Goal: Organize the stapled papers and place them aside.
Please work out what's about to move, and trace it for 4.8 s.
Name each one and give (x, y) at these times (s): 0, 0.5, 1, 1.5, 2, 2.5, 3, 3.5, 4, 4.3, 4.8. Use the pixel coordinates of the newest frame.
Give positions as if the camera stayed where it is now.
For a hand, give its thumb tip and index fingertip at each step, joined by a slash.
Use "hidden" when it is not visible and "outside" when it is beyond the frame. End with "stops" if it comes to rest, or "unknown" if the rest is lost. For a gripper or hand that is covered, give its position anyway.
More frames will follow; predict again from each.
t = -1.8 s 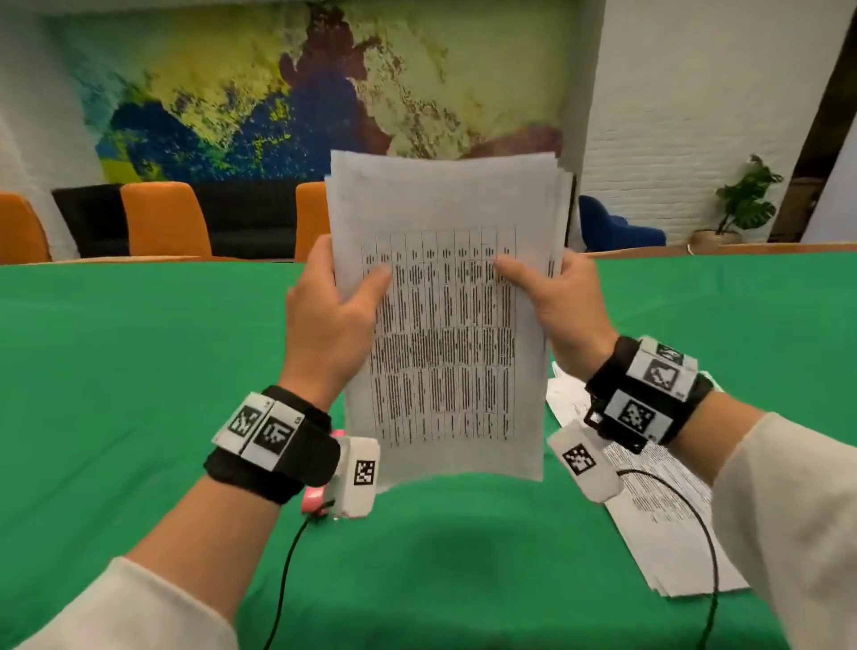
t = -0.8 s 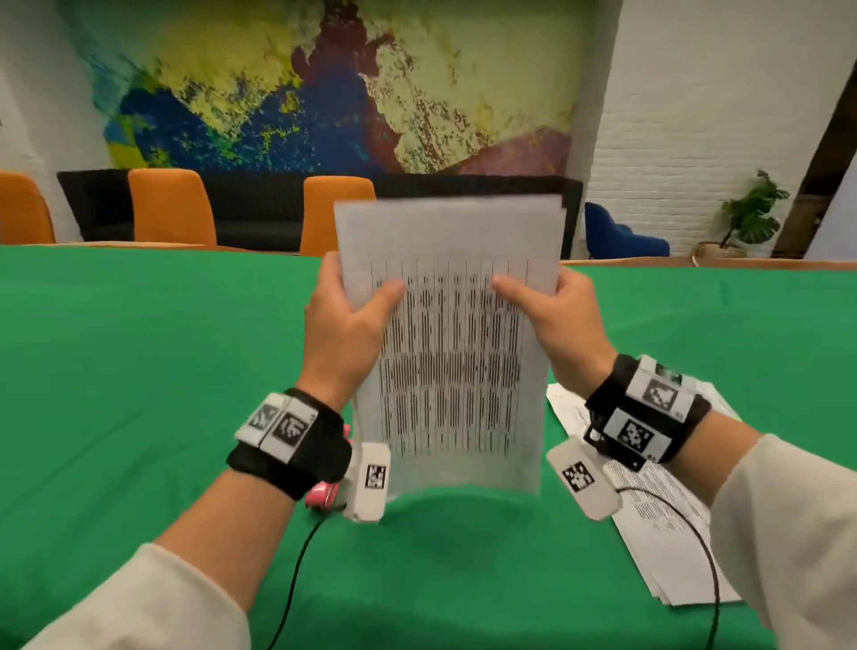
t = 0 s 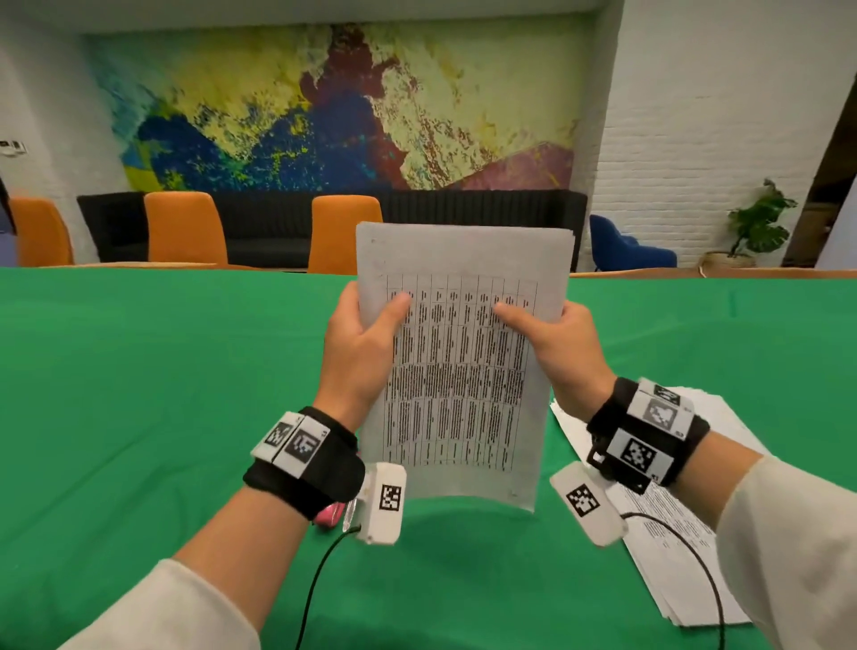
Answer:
printed paper packet: (458, 365) (454, 381) (458, 373) (459, 370) (461, 393) (481, 471) (480, 477) stops
pink stapler: (329, 513) (329, 513) (329, 513) (329, 513) (329, 513) (329, 513) (350, 420) (379, 298) (402, 348) (404, 363) (408, 354)
left hand: (403, 297)/(396, 288) (390, 277)/(391, 270) (403, 310)/(410, 300) (415, 358)/(417, 358) (419, 385)/(420, 388) (357, 471)/(310, 470) (332, 414)/(326, 385) (383, 256)/(372, 265) (399, 309)/(391, 328) (403, 329)/(396, 350) (413, 331)/(406, 360)
right hand: (502, 310)/(501, 299) (503, 281)/(498, 279) (503, 304)/(497, 299) (494, 350)/(490, 337) (502, 375)/(489, 368) (514, 449)/(505, 451) (511, 456)/(504, 458) stops

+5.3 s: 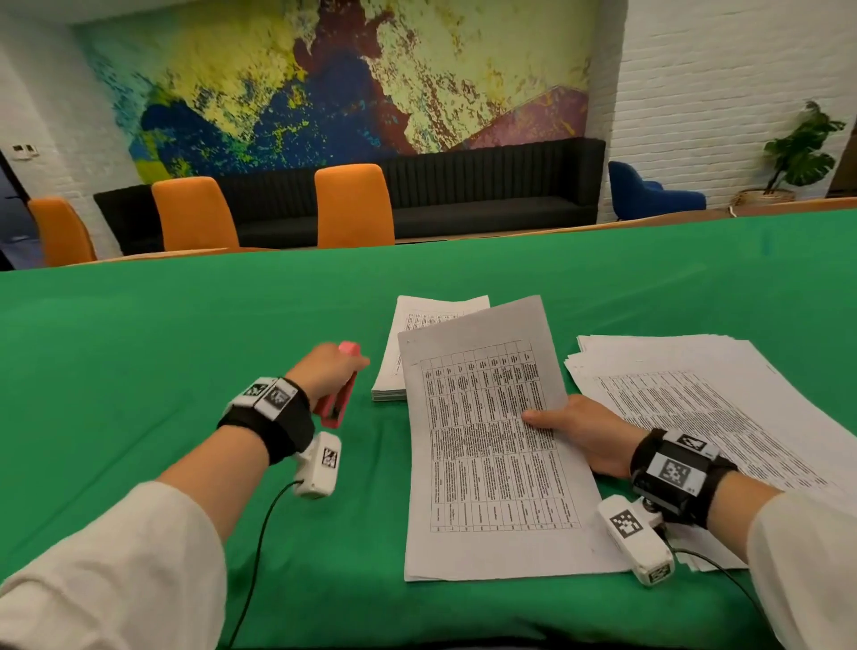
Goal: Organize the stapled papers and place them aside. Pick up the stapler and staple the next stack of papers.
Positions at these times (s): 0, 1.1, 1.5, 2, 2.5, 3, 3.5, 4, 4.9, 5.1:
printed paper packet: (493, 440) (437, 307) (437, 336) stops
pink stapler: (341, 385) (324, 439) (324, 439) (324, 439) (324, 439) (324, 439) (335, 448) (359, 443) (349, 429) (386, 423)
printed paper packet: (696, 417) (696, 417) (696, 417) (696, 417) (696, 417) (696, 417) (696, 417) (689, 413) (560, 500) (564, 506)
left hand: (367, 357)/(355, 372) (396, 344)/(393, 335) (405, 349)/(390, 355) (389, 392)/(397, 366) (390, 396)/(397, 369) (391, 381)/(372, 363) (347, 446)/(344, 434) (358, 408)/(367, 400) (350, 432)/(353, 424) (390, 432)/(394, 409)
right hand: (524, 415)/(515, 415) (488, 349)/(494, 343) (479, 365)/(497, 356) (477, 387)/(476, 374) (480, 390)/(480, 378) (525, 368)/(545, 337) (676, 399)/(725, 377) (706, 346)/(698, 333) (471, 475)/(442, 443) (478, 497)/(442, 461)

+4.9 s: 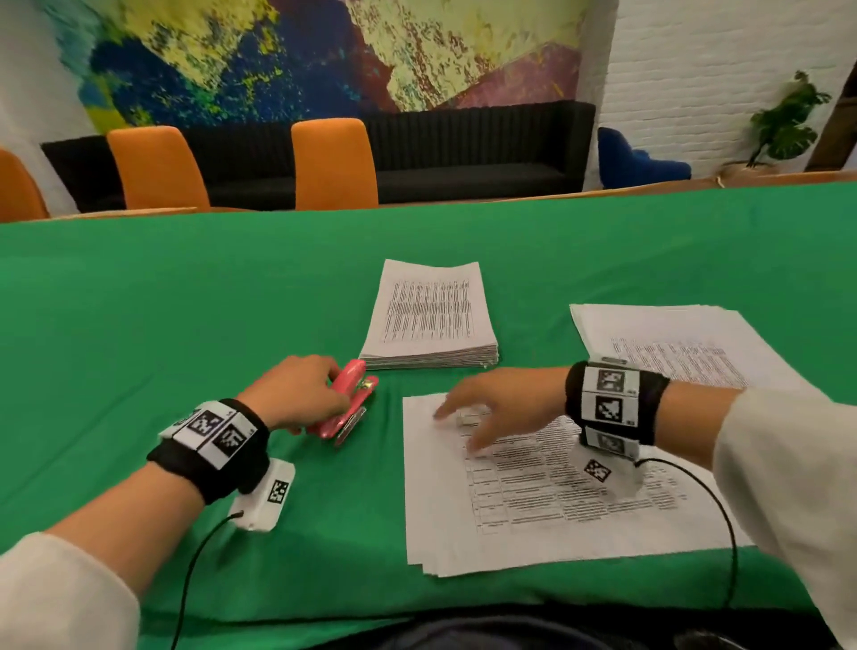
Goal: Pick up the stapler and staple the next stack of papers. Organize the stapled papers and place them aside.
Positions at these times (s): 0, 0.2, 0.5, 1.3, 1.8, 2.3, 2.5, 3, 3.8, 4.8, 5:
pink stapler: (344, 399) (387, 391) (464, 394) (467, 422) (455, 429) (429, 397) (426, 376) (426, 364) hidden (354, 395) (354, 395)
left hand: (339, 401)/(342, 393) (382, 402)/(386, 377) (461, 408)/(464, 374) (458, 424)/(462, 405) (441, 433)/(449, 407) (425, 414)/(422, 385) (429, 395)/(419, 365) (453, 366)/(408, 357) (460, 439)/(461, 371) (493, 516)/(519, 436) (490, 514)/(517, 435)
right hand: (466, 445)/(436, 412) (474, 467)/(436, 430) (534, 467)/(498, 392) (538, 470)/(501, 387) (539, 471)/(501, 388) (539, 470)/(500, 392) (484, 429)/(476, 375) (441, 383)/(434, 393) (700, 450)/(679, 443) outside outside

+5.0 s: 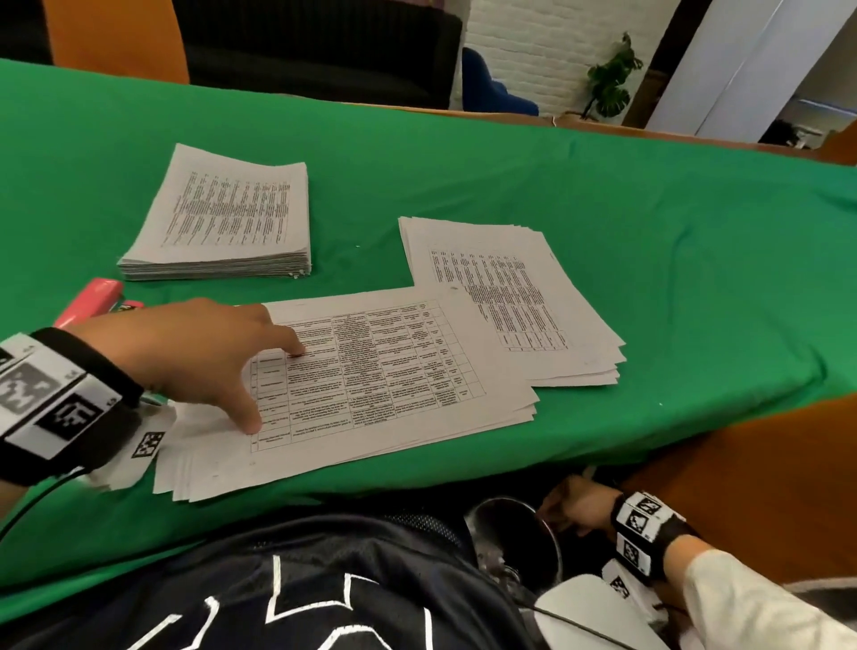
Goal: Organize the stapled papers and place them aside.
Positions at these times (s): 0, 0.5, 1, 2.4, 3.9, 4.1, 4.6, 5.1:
pink stapler: (91, 303) (91, 303) (70, 349) outside stops
printed paper packet: (355, 378) (355, 378) (373, 389) (235, 103) (180, 153) (161, 107) (179, 171) outside
left hand: (272, 428)/(314, 346) (260, 431)/(299, 340) (112, 348)/(144, 312) (50, 43)/(30, 10) (29, 64)/outside outside outside outside
right hand: (548, 518)/(539, 520) (432, 373)/(409, 372) (359, 330)/(353, 285) (306, 110)/(300, 84) (251, 92)/(243, 75) (245, 44)/(239, 22) outside outside

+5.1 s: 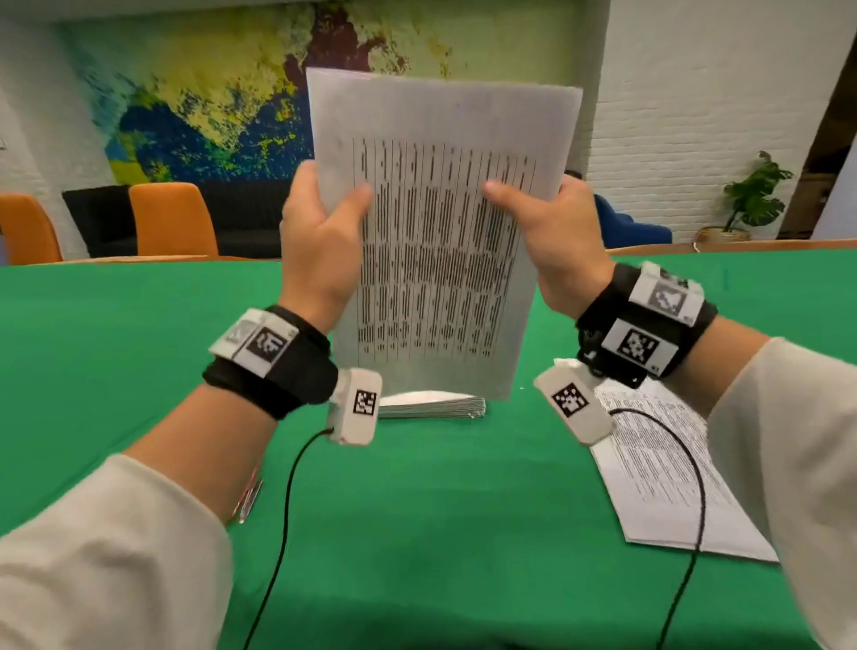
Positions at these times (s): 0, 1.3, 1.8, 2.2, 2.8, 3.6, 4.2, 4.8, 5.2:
pink stapler: (248, 496) (248, 496) (248, 496) (248, 496) (248, 496) (248, 496) (248, 496) (312, 466) (304, 355)
printed paper packet: (435, 241) (438, 351) (447, 433) (439, 311) (443, 355) (442, 473) (449, 482) stops
left hand: (365, 184)/(359, 171) (390, 374)/(391, 362) (380, 390)/(390, 377) (375, 315)/(368, 294) (387, 381)/(392, 363) (371, 437)/(387, 418) (267, 423)/(246, 408) (287, 482)/(307, 438) (308, 326)/(298, 328)
right hand: (493, 188)/(491, 174) (468, 363)/(464, 354) (480, 431)/(469, 429) (478, 338)/(474, 323) (478, 384)/(469, 379) (481, 431)/(469, 427) (487, 440)/(476, 440) (493, 442)/(482, 439) (496, 444)/(482, 440)

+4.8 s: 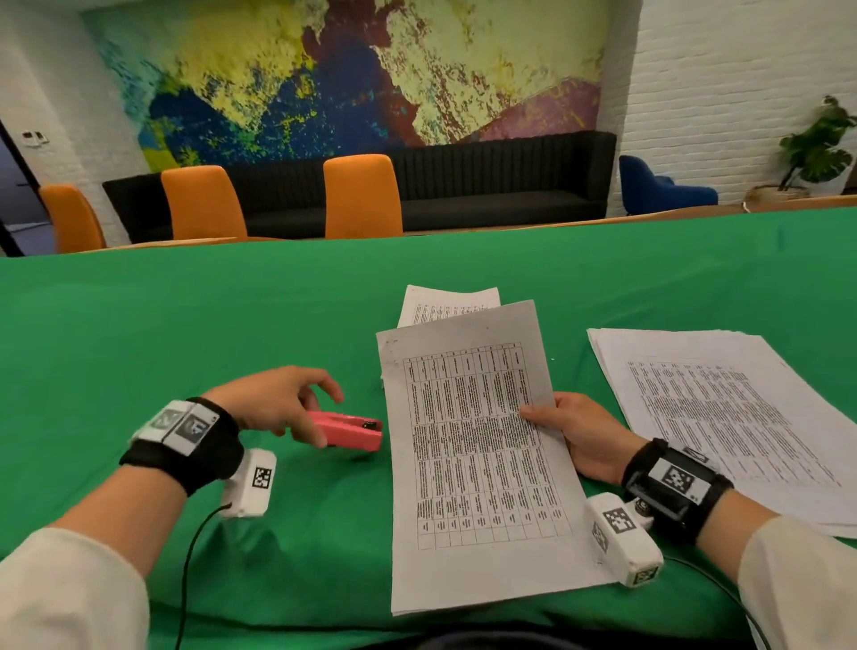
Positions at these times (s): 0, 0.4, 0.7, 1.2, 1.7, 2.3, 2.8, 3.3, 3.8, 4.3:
pink stapler: (340, 430) (328, 321) (388, 259) (387, 315) (385, 321) (389, 323) (300, 435) (307, 418) stops
printed paper packet: (479, 449) (478, 449) (479, 451) (479, 451) (477, 451) (477, 457) (476, 454) (475, 328) (445, 292) (449, 325)
left hand: (319, 449)/(337, 407) (334, 297)/(324, 299) (406, 234)/(389, 241) (402, 292)/(393, 302) (400, 297)/(392, 314) (407, 301)/(395, 319) (318, 418)/(330, 414) (400, 388)/(397, 349) (390, 314)/(392, 314) (420, 351)/(405, 336)
right hand: (523, 411)/(511, 408) (526, 413)/(512, 410) (525, 414)/(511, 412) (526, 414)/(511, 410) (523, 413)/(510, 408) (523, 415)/(509, 411) (524, 413)/(509, 409) (524, 309)/(511, 299) (495, 328)/(501, 325) (488, 340)/(501, 322)

